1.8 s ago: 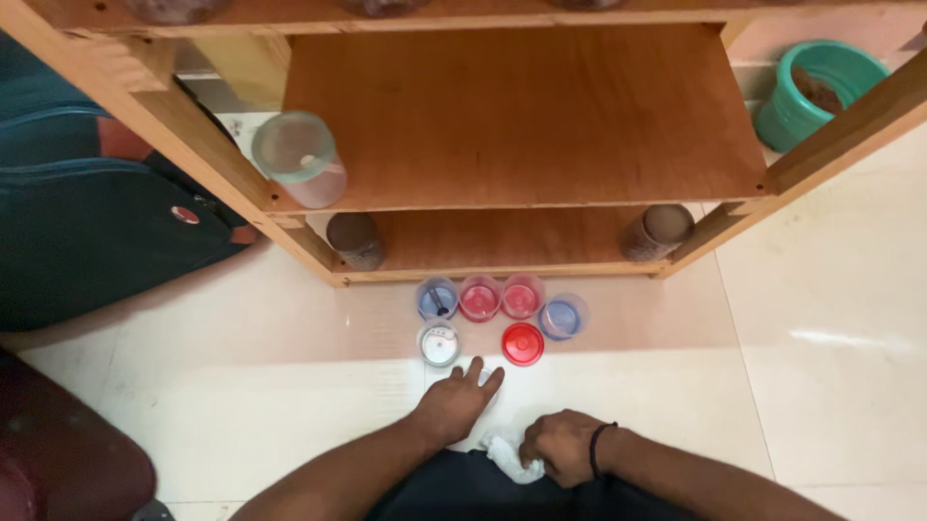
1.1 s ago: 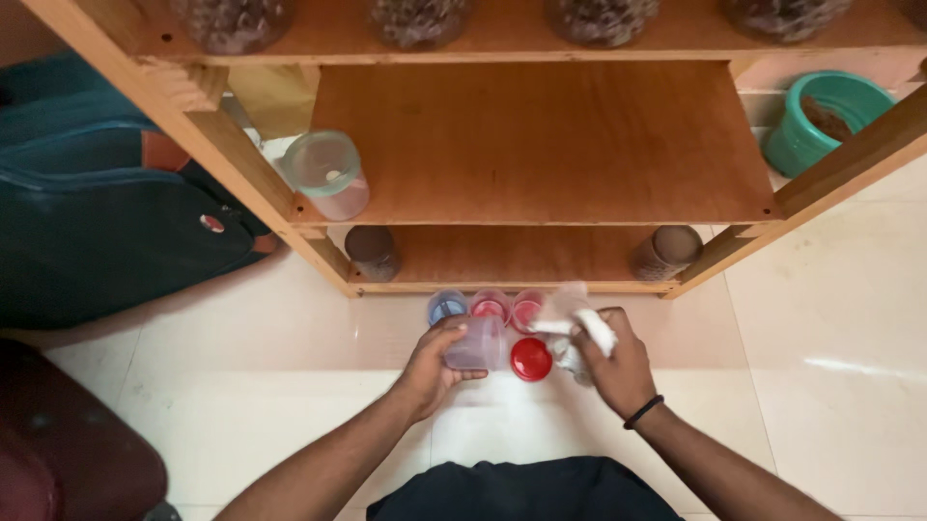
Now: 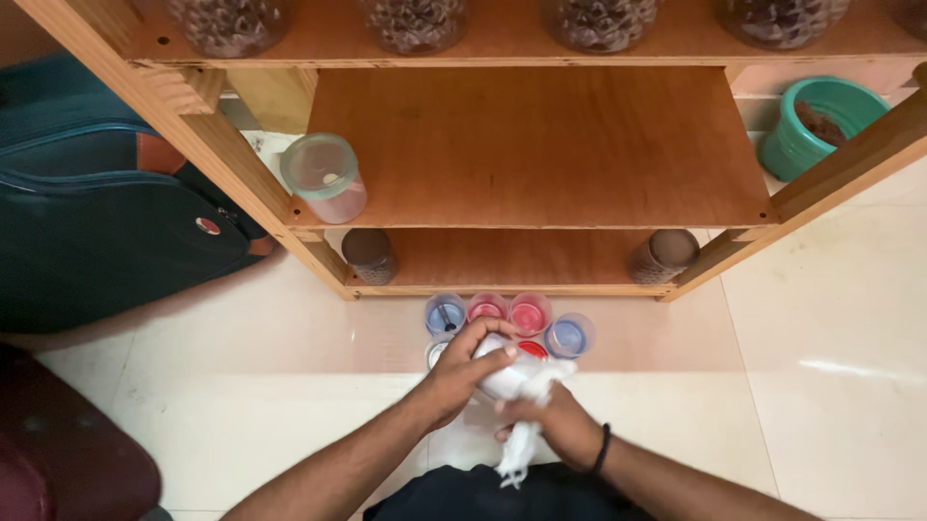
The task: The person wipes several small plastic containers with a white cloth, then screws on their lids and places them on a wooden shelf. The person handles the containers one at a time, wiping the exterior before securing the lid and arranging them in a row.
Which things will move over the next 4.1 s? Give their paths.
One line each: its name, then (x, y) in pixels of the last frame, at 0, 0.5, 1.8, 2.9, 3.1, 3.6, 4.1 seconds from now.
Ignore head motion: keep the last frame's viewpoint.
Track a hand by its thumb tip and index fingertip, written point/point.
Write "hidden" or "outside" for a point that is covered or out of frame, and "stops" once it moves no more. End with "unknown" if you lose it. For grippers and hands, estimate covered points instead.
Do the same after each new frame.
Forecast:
clear plastic container: (504, 368) (503, 354) (501, 333) (483, 321) (471, 297) (482, 314) (485, 319)
red lid: (533, 350) (533, 350) (533, 350) (533, 350) (533, 350) (533, 350) (547, 372)
white cloth: (527, 394) (529, 368) (528, 350) (544, 354) (511, 425) stops
left hand: (511, 348)/(517, 333) (497, 332)/(513, 318) (493, 314)/(505, 300) (487, 318)/(475, 285) (467, 308)/(453, 272) (458, 316)/(472, 289) (456, 317)/(476, 294)
right hand: (501, 409)/(489, 387) (498, 395)/(491, 382) (505, 395)/(500, 368) (540, 356)/(526, 348) (514, 445)/(517, 429) (564, 414)/(538, 393) (578, 399)/(561, 383)

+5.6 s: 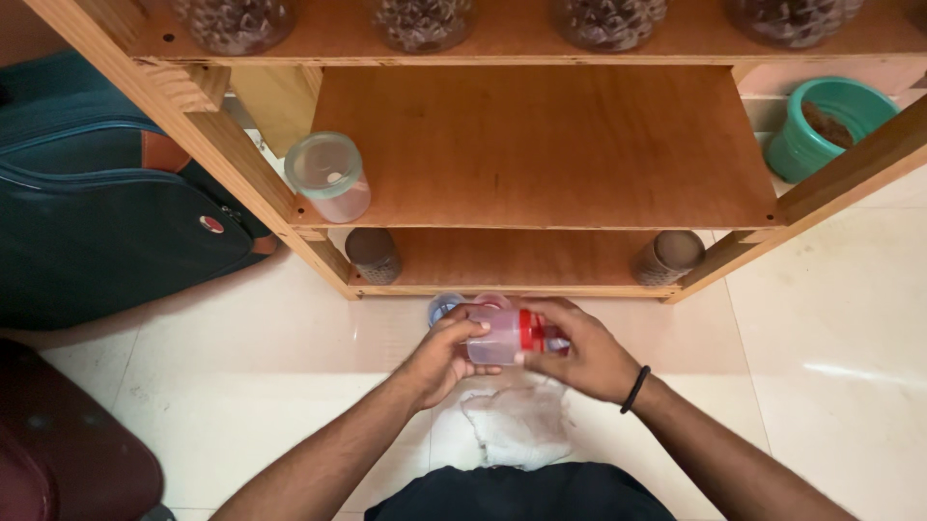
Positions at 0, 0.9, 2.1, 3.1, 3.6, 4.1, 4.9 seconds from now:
left hand: (480, 325)/(495, 310) (486, 320)/(498, 311) (464, 314)/(490, 319) (482, 331)/(488, 298) (482, 331)/(485, 298) (493, 334)/(499, 303) (474, 299)/(502, 305)
right hand: (518, 361)/(516, 305) (513, 361)/(518, 315) (517, 377)/(512, 324) (518, 358)/(519, 304) (519, 361)/(521, 304) (514, 370)/(522, 311) (520, 380)/(509, 332)

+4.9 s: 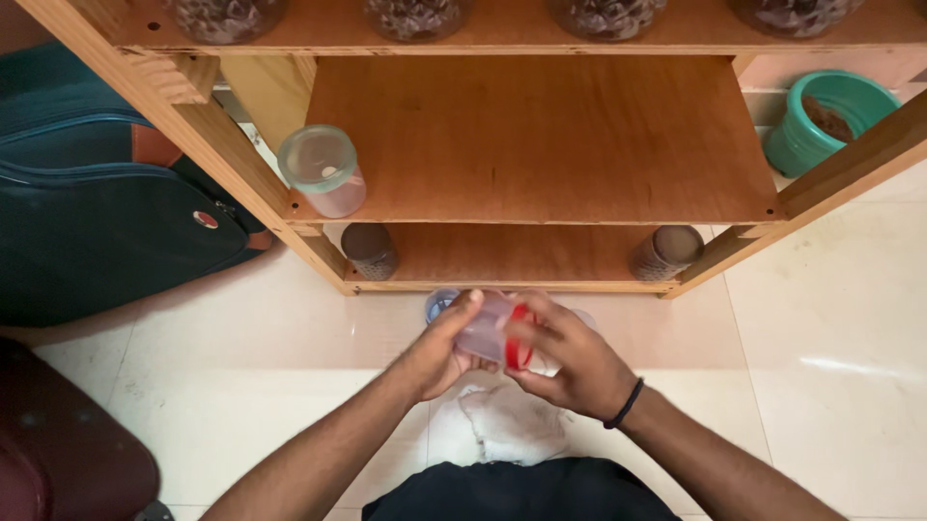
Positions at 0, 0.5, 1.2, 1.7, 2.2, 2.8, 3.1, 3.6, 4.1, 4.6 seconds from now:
clear plastic container: (485, 330) (490, 331) (496, 331) (502, 327) (524, 335) (526, 356) (518, 335) (456, 219) (444, 186) (440, 183)
red lid: (519, 337) (523, 335) (525, 333) (535, 324) (549, 309) (542, 331) (532, 315) (461, 187) (444, 159) (437, 156)
left hand: (472, 294)/(500, 300) (493, 322)/(498, 300) (498, 303)/(498, 300) (507, 310)/(497, 304) (552, 362)/(522, 309) (551, 395)/(523, 317) (531, 365)/(507, 292) (475, 268)/(423, 199) (438, 252)/(388, 178) (419, 250)/(371, 177)
right hand: (518, 374)/(507, 327) (514, 372)/(516, 306) (522, 369)/(528, 293) (529, 358)/(530, 293) (553, 323)/(538, 283) (527, 351)/(526, 303) (516, 361)/(527, 277) (479, 248)/(493, 177) (470, 213)/(470, 163) (461, 213)/(463, 170)

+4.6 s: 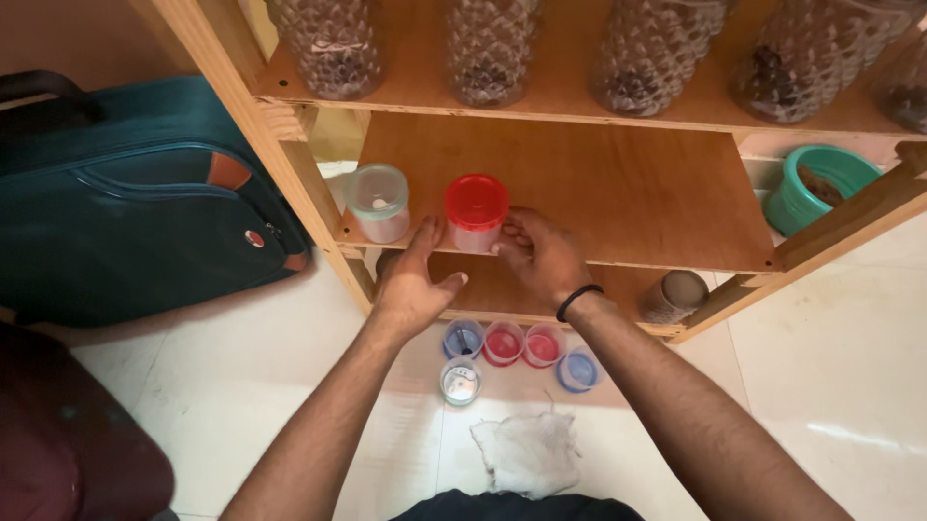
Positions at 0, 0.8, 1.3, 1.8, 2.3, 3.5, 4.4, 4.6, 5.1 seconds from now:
white cloth: (527, 453) (527, 453) (527, 453) (527, 453) (527, 453) (527, 453) (527, 453) (527, 453) (555, 466)
clear plastic container: (579, 369) (579, 369) (579, 369) (579, 369) (579, 369) (590, 375) (539, 396) (525, 393) (512, 411)
left hand: (460, 279)/(424, 213) (463, 273)/(431, 205) (459, 270)/(434, 202) (461, 272)/(438, 201) (460, 273)/(444, 203) (511, 430)/(516, 410) (537, 420)/(526, 364) (514, 418)/(529, 371) (498, 438)/(529, 407)
right hand: (499, 250)/(503, 213) (501, 241)/(506, 209) (500, 239)/(507, 207) (498, 231)/(508, 207) (501, 231)/(508, 205) (601, 419)/(589, 399) (566, 414)/(557, 398) (563, 450)/(553, 416) (578, 518)/(567, 501)

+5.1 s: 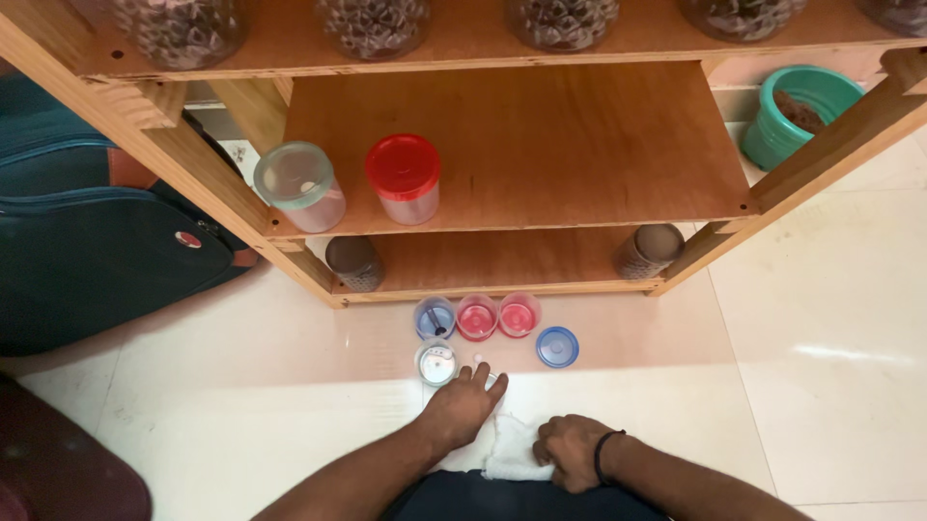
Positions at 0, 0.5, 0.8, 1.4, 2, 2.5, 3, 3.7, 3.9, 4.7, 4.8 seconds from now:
white cloth: (517, 449) (535, 443) outside hidden hidden hidden hidden hidden hidden hidden hidden
clear plastic container: (484, 382) (503, 367) (490, 329) (616, 482) outside outside outside (533, 520) outside outside outside
left hand: (472, 411)/(502, 376) (502, 381)/(493, 326) (465, 297)/(490, 300) (528, 318)/(561, 282) (528, 407)/(529, 377) (531, 413)/(535, 400) (513, 413)/(547, 435) (496, 391)/(515, 390) (511, 470)/(519, 371) (493, 398)/(543, 391) (507, 381)/(540, 399)
right hand: (561, 478)/(549, 462) (548, 434)/(537, 415) (590, 315)/(591, 295) (531, 485)/(514, 407) outside outside/(539, 496) outside outside/(511, 499) outside/(504, 483) outside/(538, 501) (597, 518)/(551, 496)

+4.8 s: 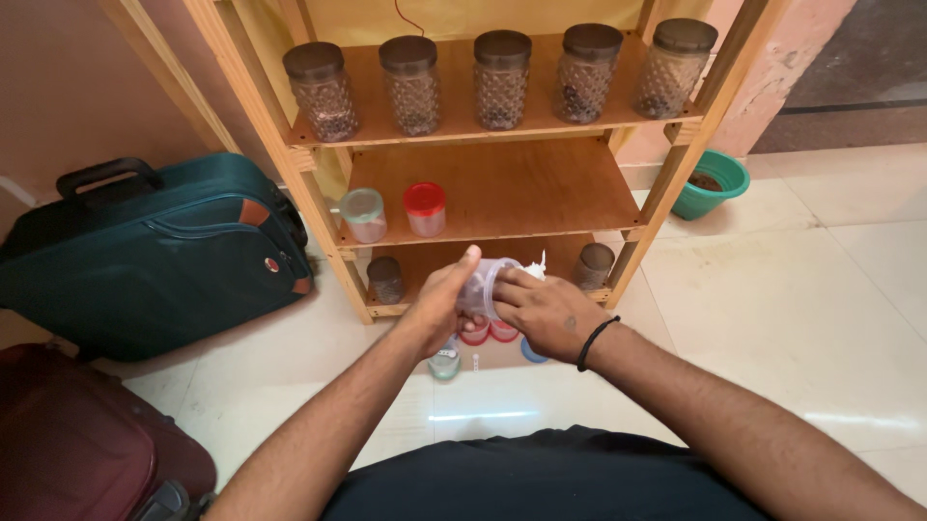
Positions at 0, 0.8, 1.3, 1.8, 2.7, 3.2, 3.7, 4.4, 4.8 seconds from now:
white cloth: (504, 282) (488, 297) (499, 290) (504, 284) (479, 305) (484, 263) stops
clear plastic container: (488, 288) (491, 290) (489, 290) (490, 289) (448, 277) (444, 278) (451, 280) (450, 289) (442, 284)
small white spoon: (477, 362) (477, 362) (477, 362) (477, 362) (477, 362) hidden hidden hidden (485, 260)
left hand: (472, 251)/(492, 276) (470, 271)/(479, 259) (472, 256)/(485, 264) (473, 256)/(489, 276) (443, 263)/(426, 255) (427, 268)/(433, 267) (420, 264)/(447, 270) (422, 272)/(448, 277) (411, 271)/(437, 278)
right hand: (517, 317)/(495, 307) (497, 328)/(477, 308) (508, 328)/(478, 311) (518, 320)/(493, 307) (517, 364)/(511, 366) (483, 368)/(472, 361) (482, 384)/(470, 372) (492, 377)/(487, 372) (489, 235)/(479, 238)

